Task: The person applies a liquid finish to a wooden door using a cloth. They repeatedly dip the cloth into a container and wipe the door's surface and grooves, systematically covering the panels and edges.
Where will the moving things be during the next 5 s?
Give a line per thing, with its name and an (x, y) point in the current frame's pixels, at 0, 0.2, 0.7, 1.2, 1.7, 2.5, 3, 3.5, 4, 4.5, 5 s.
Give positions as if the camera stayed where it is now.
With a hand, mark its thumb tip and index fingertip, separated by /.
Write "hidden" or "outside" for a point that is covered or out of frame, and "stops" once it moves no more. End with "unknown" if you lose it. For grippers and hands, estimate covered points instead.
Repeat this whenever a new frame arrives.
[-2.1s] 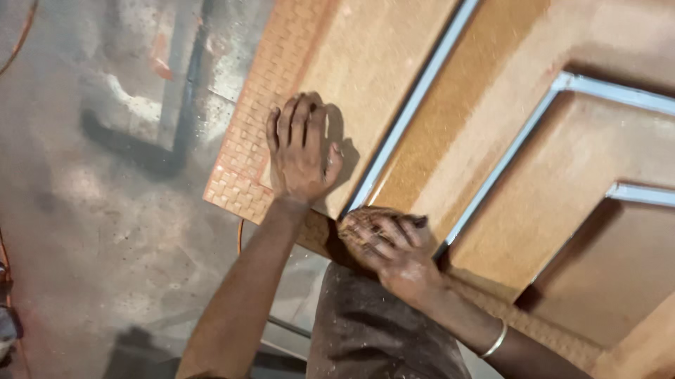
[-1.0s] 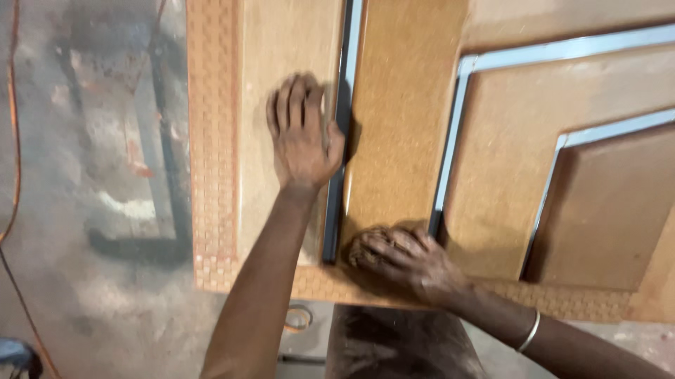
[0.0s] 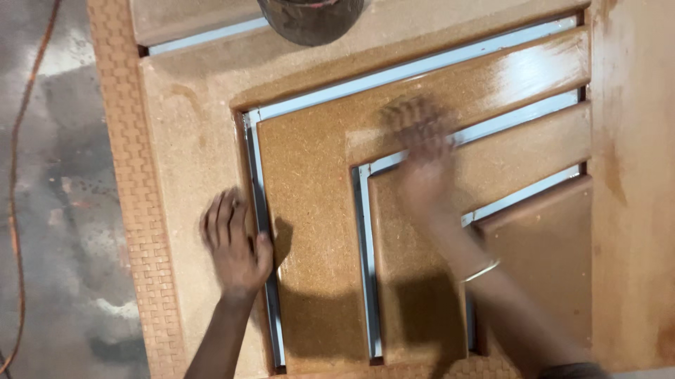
brown polishing cloth: (409, 116) (351, 154) (562, 34) (449, 109) (644, 21) (518, 44) (337, 313) (484, 222) outside outside outside
dark metal can of finish: (311, 16) (311, 16) (311, 16) (311, 16) (311, 16) (311, 16) (311, 16) (311, 16) outside outside outside
left hand: (261, 226)/(243, 196) (269, 186)/(246, 155) (282, 190)/(254, 167) (273, 196)/(244, 175) (270, 194)/(240, 173) (259, 191)/(232, 163) (238, 218)/(230, 186) (390, 38)/(350, 12) outside outside outside
right hand: (418, 153)/(402, 113) (374, 183)/(345, 162) (546, 50)/(536, 29) (439, 124)/(440, 90) (631, 43)/(633, 22) (507, 82)/(497, 55) (344, 338)/(308, 339) (503, 255)/(483, 211) outside outside outside

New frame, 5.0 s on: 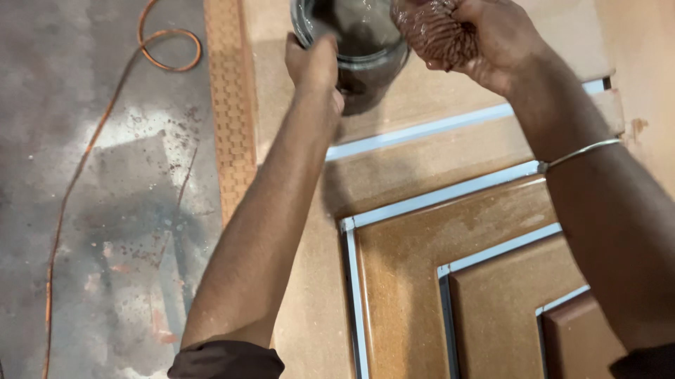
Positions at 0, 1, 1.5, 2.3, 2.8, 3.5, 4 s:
brown polishing cloth: (438, 32) (261, 198) (296, 204) (266, 203) (237, 219) (524, 189) (393, 162)
dark metal can of finish: (356, 47) (248, 68) stops
left hand: (331, 48)/(316, 31) (241, 251)/(190, 228) (246, 251)/(201, 234) (246, 252)/(199, 235) (251, 249)/(206, 228) (272, 246)/(239, 217) (348, 198)/(338, 165)
right hand: outside/(415, 7) (277, 204)/(266, 196) (300, 208)/(297, 202) (267, 210)/(273, 200) (267, 223)/(259, 219) (522, 198)/(523, 187) (404, 182)/(395, 167)

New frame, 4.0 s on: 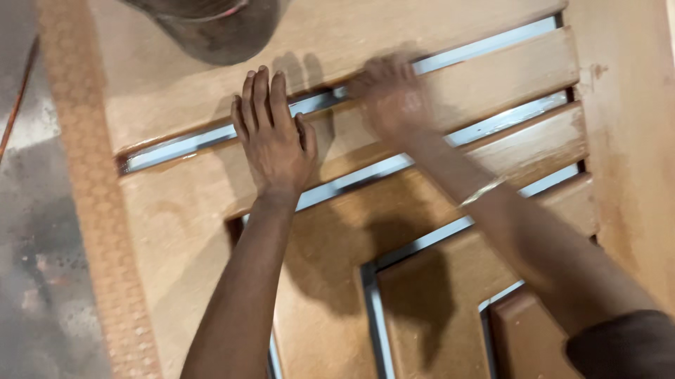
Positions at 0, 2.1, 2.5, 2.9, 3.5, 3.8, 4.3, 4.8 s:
brown polishing cloth: (359, 86) hidden outside (547, 7) outside outside (355, 69) (596, 0)
left hand: (296, 117)/(276, 73) (439, 58)/(430, 12) (438, 59)/(429, 15) (438, 62)/(428, 19) (437, 54)/(428, 12) (440, 43)/(429, 6) (334, 57)/(319, 33) (457, 49)/(442, 17)

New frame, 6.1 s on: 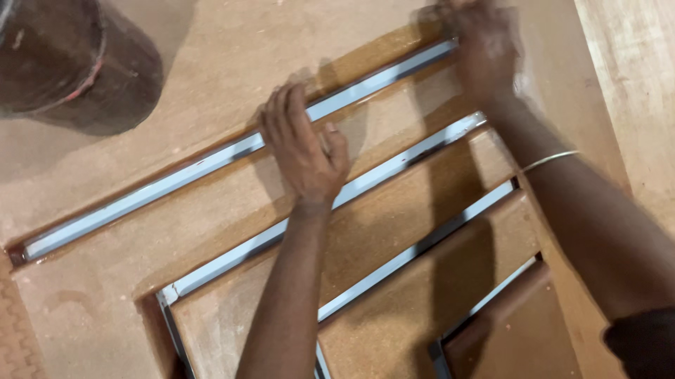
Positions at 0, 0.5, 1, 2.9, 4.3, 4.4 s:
brown polishing cloth: (459, 19) (232, 143) (254, 152) outside outside outside
left hand: (325, 124)/(297, 88) (149, 282)/(109, 259) (74, 317)/(33, 302) outside outside outside
right hand: (449, 39)/(435, 19) (232, 162)/(221, 148) (257, 163)/(232, 154) outside outside/(104, 373) outside

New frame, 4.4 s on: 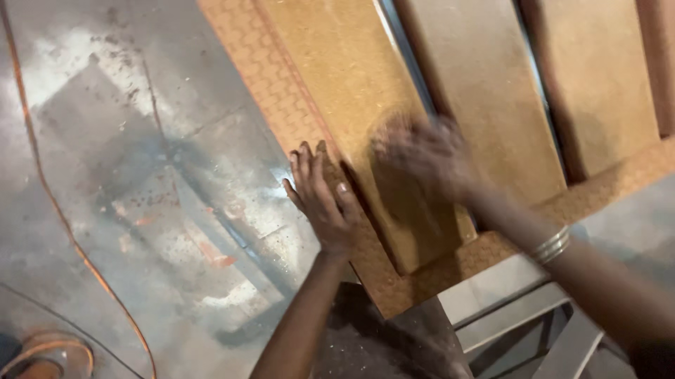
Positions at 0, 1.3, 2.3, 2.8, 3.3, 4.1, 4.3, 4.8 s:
brown polishing cloth: (399, 139) (477, 213) outside outside outside outside outside (369, 103)
left hand: (338, 182)/(316, 152) (372, 121)/(358, 86) outside outside outside outside outside outside
right hand: (422, 174)/(384, 151) (470, 233)/(460, 211) outside outside (510, 13)/outside outside outside (342, 126)/(342, 86)

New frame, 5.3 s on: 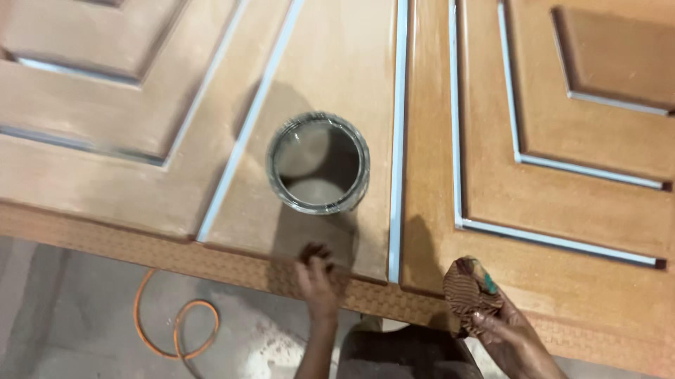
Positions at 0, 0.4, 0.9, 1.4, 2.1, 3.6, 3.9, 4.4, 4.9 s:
brown polishing cloth: (471, 295) (443, 300) (444, 268) (523, 256) (450, 146) (411, 19) (410, 32) (453, 73) outside
dark metal can of finish: (319, 168) (306, 184) (335, 185) (451, 206) (485, 236) stops
left hand: (315, 253)/(315, 240) (283, 192)/(277, 185) (309, 202)/(302, 179) (421, 207)/(420, 183) (415, 185)/(422, 172) (382, 49)/(379, 28) (381, 51)/(381, 28) (385, 56)/(386, 31) (380, 58)/(379, 34)
right hand: (477, 312)/(475, 276) (456, 328)/(452, 281) (466, 261)/(452, 252) (548, 264)/(533, 247) (460, 130)/(472, 116) (405, 22)/(413, 11) (412, 36)/(420, 15) (455, 74)/(467, 62) (462, 2)/outside

